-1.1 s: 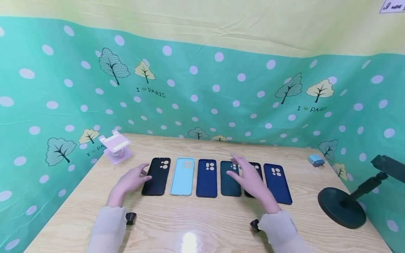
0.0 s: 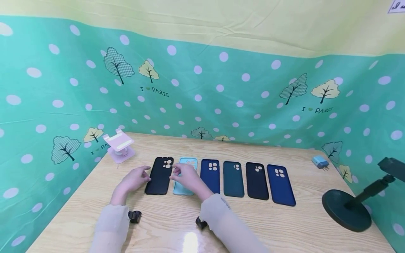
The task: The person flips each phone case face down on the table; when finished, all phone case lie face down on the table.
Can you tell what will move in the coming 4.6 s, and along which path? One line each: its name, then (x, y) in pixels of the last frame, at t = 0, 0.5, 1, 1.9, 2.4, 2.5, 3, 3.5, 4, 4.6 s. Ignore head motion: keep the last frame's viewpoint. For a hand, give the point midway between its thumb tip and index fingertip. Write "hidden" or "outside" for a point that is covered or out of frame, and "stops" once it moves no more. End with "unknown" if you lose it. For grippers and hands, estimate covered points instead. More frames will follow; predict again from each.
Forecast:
black phone case: (159, 176) (159, 176) (159, 175) (155, 175) (151, 173) (151, 173) (151, 172) (153, 171) (155, 171) (157, 173)
left hand: (146, 175) (146, 176) (147, 176) (143, 174) (141, 170) (141, 169) (141, 167) (143, 166) (149, 170) (150, 174)
right hand: (168, 172) (162, 172) (162, 175) (158, 175) (154, 175) (153, 176) (150, 175) (150, 172) (149, 172) (157, 175)

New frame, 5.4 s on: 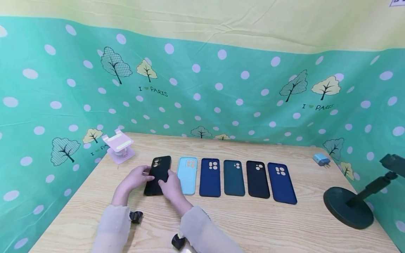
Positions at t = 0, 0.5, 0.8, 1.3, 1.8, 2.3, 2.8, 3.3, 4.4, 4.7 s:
light blue phone case: (186, 176) (186, 176) (186, 176) (186, 176) (186, 176) (184, 175) (182, 175) (177, 173) (173, 172) (174, 172)
left hand: (148, 174) (148, 174) (149, 169) (167, 166) (174, 169) (174, 168) (171, 168) (167, 166) (164, 163) (165, 163)
right hand: (161, 175) (161, 175) (170, 171) (186, 168) (187, 170) (187, 170) (186, 170) (181, 173) (173, 171) (174, 170)

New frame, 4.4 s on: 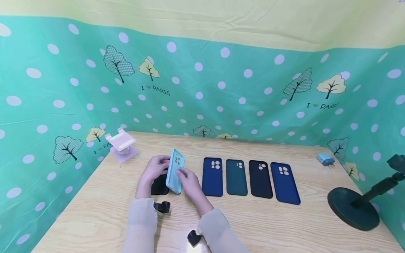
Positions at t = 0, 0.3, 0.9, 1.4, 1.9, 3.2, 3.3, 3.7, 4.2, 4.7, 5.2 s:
light blue phone case: (175, 171) (176, 171) (180, 171) (181, 172) (182, 172) (183, 175) stops
left hand: (166, 162) (168, 162) (173, 163) (175, 167) (175, 167) (174, 167) (174, 165) (183, 164) (198, 167) stops
right hand: (175, 170) (176, 169) (175, 169) (178, 168) (186, 169) (188, 174) (188, 173) (201, 165) (218, 164) (218, 167) (215, 167)

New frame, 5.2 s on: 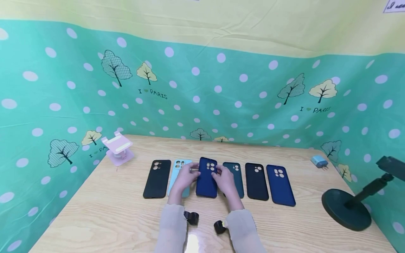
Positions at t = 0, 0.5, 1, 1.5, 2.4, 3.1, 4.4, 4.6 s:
left hand: (197, 169) (193, 169) (191, 168) (190, 165) (194, 164) (197, 168) stops
right hand: (212, 170) (208, 170) (202, 172) (200, 171) (199, 168) (202, 167) (211, 172) (211, 172)

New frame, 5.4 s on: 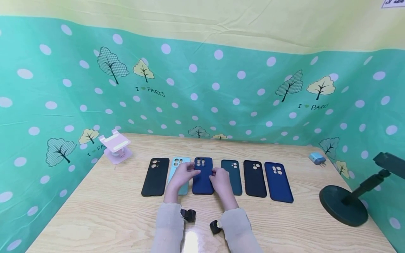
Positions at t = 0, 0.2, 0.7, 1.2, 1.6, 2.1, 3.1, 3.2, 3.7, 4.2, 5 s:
dark teal phone case: (232, 177) (232, 177) (232, 177) (232, 177) (231, 177) (231, 177) (227, 175) (226, 175) (227, 174) (225, 173) (223, 172)
left hand: (195, 168) (194, 166) (206, 165) (217, 166) (220, 171) (221, 171) (216, 169) (215, 169) (216, 167) stops
right hand: (208, 174) (209, 173) (220, 165) (234, 166) (236, 169) (236, 170) (230, 170) (229, 170) (227, 170) (223, 168) (219, 166)

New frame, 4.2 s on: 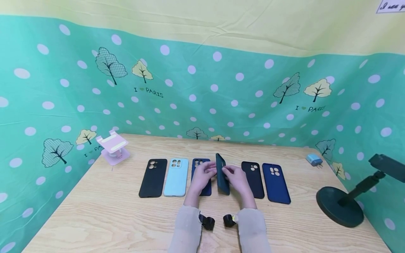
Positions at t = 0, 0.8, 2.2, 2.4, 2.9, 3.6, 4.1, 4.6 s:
left hand: (214, 167) (216, 167) (219, 172) (219, 171) (218, 172) (224, 170) (241, 174) (243, 177)
right hand: (221, 169) (218, 167) (233, 169) (234, 171) (233, 174) (242, 171) (260, 174) (259, 177)

